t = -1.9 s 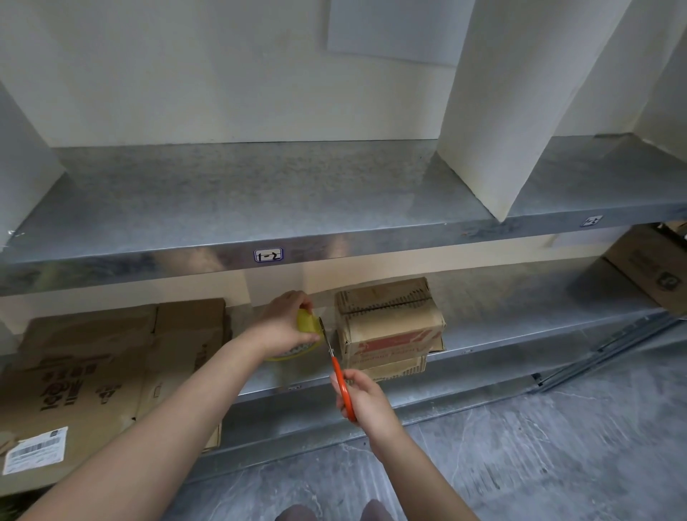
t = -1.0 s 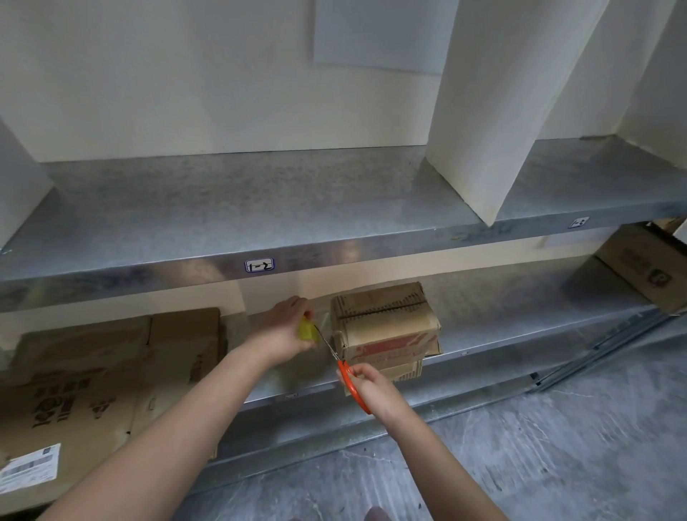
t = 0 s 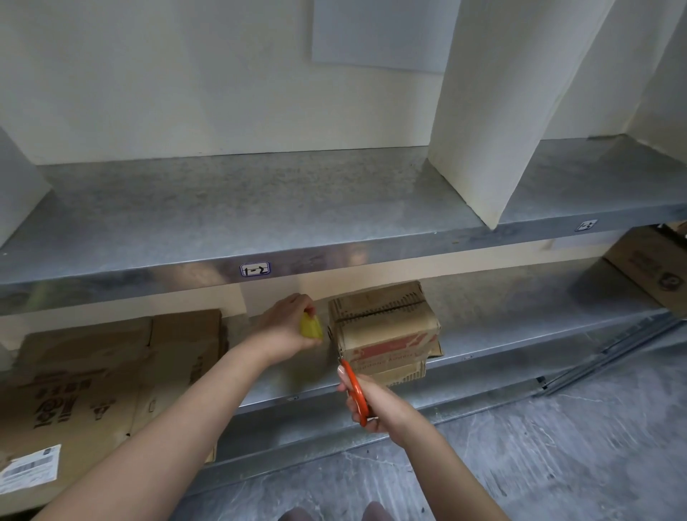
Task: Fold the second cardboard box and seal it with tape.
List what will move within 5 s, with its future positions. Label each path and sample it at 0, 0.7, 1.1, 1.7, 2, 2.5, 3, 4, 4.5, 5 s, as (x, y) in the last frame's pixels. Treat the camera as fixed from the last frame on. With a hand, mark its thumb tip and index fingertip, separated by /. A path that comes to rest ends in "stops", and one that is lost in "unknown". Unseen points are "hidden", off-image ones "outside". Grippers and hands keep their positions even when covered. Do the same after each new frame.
orange-handled scissors: (349, 376) (353, 373) (354, 374) (346, 373) (351, 378) (344, 369) (340, 365) (357, 364) (370, 358) (402, 368)
yellow tape roll: (305, 329) (303, 335) (309, 338) (298, 338) (297, 335) (297, 338) (297, 337) (295, 339) (325, 328) (325, 323)
small cardboard box with red print: (383, 331) (383, 331) (383, 331) (383, 331) (383, 331) (383, 331) (383, 331) (379, 313) (385, 315) (385, 315)
left hand: (322, 342)/(313, 317) (319, 348)/(309, 323) (322, 351)/(312, 326) (315, 351)/(302, 326) (312, 345)/(302, 321) (316, 346)/(306, 321) (311, 351)/(303, 325) (312, 356)/(301, 330) (339, 344)/(341, 299) (336, 341)/(333, 313)
right hand: (338, 365)/(335, 386) (347, 365)/(347, 390) (347, 370)/(351, 391) (336, 380)/(354, 377) (339, 381)/(354, 384) (333, 359)/(334, 383) (331, 362)/(335, 383) (345, 365)/(364, 359) (360, 361)/(374, 350) (399, 372)/(405, 352)

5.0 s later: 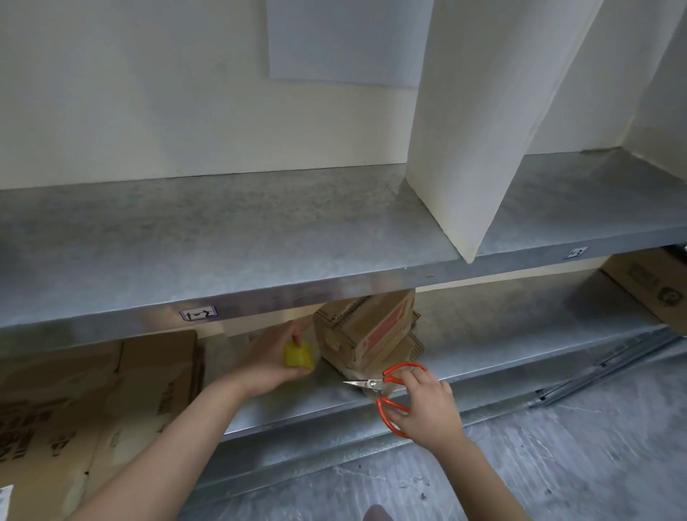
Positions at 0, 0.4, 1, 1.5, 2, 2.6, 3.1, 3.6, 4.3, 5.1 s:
orange-handled scissors: (389, 391) (457, 356) (456, 346) stops
yellow tape roll: (296, 356) (300, 382) (329, 387) (277, 419) (201, 395) (227, 385) (221, 388) (227, 391) stops
small cardboard box with red print: (367, 333) (367, 333) (367, 333) (367, 333) (367, 333) (367, 333) (367, 333) (371, 339) (370, 354) (353, 353)
left hand: (313, 370)/(309, 340) (319, 392)/(305, 364) (350, 398)/(332, 375) (304, 433)/(285, 408) (222, 433)/(222, 376) (239, 424)/(250, 378) (254, 416)/(250, 373) (364, 356)/(333, 327) (353, 349)/(329, 334) (386, 387)/(343, 347)
right hand: (381, 402)/(389, 378) (455, 365)/(465, 347) (453, 371)/(450, 346) (290, 417)/(296, 412) (232, 420)/(240, 428) (267, 404)/(273, 411) (271, 403)/(278, 391) (400, 314)/(399, 301) (399, 330)/(406, 304) (378, 347)/(379, 327)

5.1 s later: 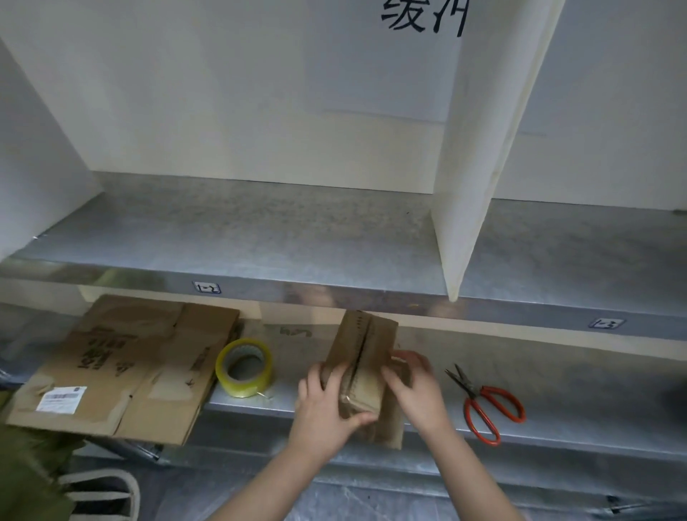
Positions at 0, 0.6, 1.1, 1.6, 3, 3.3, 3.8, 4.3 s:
yellow tape roll: (245, 367) (245, 367) (245, 367) (243, 367) (305, 411) (311, 414) (301, 417) (310, 419)
left hand: (376, 411)/(348, 359) (361, 408)/(352, 359) (223, 403)/(232, 364) (225, 395)/(236, 381) (323, 432)/(309, 390) (319, 438)/(314, 403) (327, 431)/(310, 387) (341, 424)/(335, 366)
right hand: (382, 370)/(389, 351) (372, 397)/(387, 356) (258, 409)/(259, 374) (265, 397)/(275, 383) (388, 403)/(391, 410) (402, 393)/(403, 401) (415, 389)/(419, 397) (413, 392)/(411, 394)

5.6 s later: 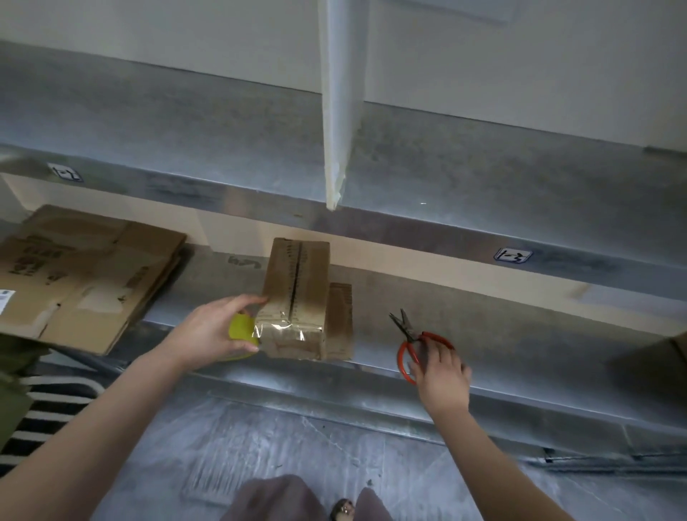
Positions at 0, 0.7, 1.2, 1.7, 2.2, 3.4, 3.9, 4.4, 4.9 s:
orange-handled scissors: (416, 346) (367, 382) (287, 358) (295, 354) (242, 410) (220, 390) (227, 390) (221, 391) (224, 394)
yellow tape roll: (242, 332) (233, 330) (225, 326) (225, 325) (215, 326) (211, 324) (209, 325) (211, 329) (205, 322)
left hand: (260, 352)/(266, 296) (241, 349)/(250, 306) (228, 347)/(240, 312) (231, 341)/(239, 309) (222, 344)/(225, 313) (217, 341)/(224, 313) (215, 344)/(222, 314) (216, 347)/(222, 319) (210, 342)/(215, 312)
right hand: (413, 357)/(430, 338) (363, 402)/(378, 380) (279, 366)/(295, 352) (291, 365)/(302, 349) (217, 421)/(250, 407) (197, 386)/(220, 396) (208, 386)/(221, 398) (201, 382)/(217, 393) (206, 385)/(218, 398)

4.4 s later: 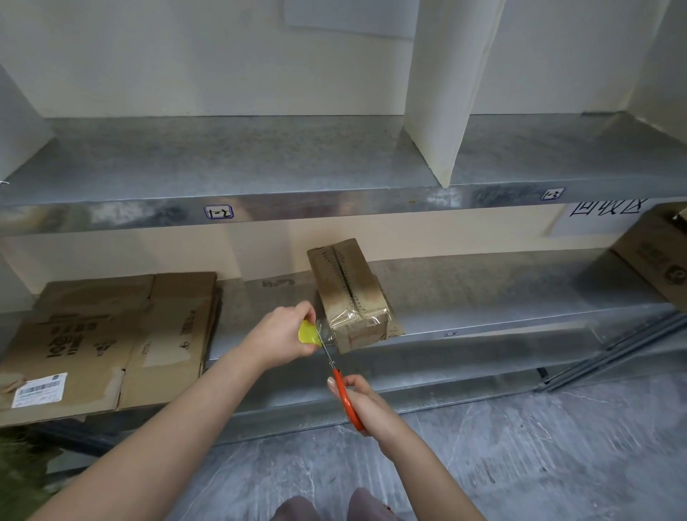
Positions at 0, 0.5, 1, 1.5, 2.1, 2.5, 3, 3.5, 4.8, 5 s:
orange-handled scissors: (338, 380) (340, 383) (341, 385) (341, 375) (346, 368) (354, 363) (432, 362) (428, 309) stops
yellow tape roll: (307, 333) (300, 329) (303, 332) (298, 334) (298, 328) (300, 328) (303, 324) (304, 330) (308, 326) (277, 329)
left hand: (317, 347)/(313, 322) (311, 344)/(306, 318) (313, 345)/(308, 319) (315, 344)/(310, 317) (309, 341)/(304, 315) (308, 341)/(305, 316) (313, 338)/(307, 313) (320, 340)/(308, 317) (318, 338)/(313, 317) (289, 338)/(283, 318)
right hand: (329, 373)/(334, 384) (331, 375)/(335, 388) (334, 381)/(339, 397) (333, 374)/(333, 385) (331, 375)/(350, 366) (341, 372)/(359, 355) (422, 375)/(434, 360) (424, 320)/(435, 302) (371, 331)/(365, 305) (369, 330)/(366, 303)

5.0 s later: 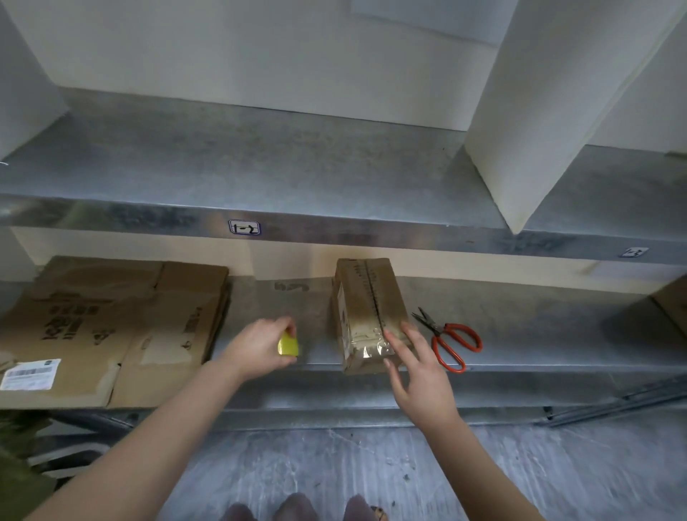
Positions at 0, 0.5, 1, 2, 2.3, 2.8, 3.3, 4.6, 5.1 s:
yellow tape roll: (287, 345) (296, 347) (273, 369) (237, 357) (227, 335) (237, 331) (241, 330) (243, 325) (249, 327)
left hand: (298, 356)/(294, 332) (311, 367)/(302, 336) (290, 380)/(278, 355) (249, 377)/(251, 334) (236, 357)/(245, 317) (251, 359)/(252, 316) (252, 363)/(267, 326) (244, 358)/(259, 318) (338, 375)/(337, 329)
right hand: (387, 361)/(386, 331) (343, 349)/(344, 329) (287, 371)/(289, 365) (265, 346)/(261, 350) (253, 337)/(248, 338) (266, 331)/(263, 332) (275, 344)/(277, 346) (290, 359)/(294, 340) (358, 358)/(359, 329)

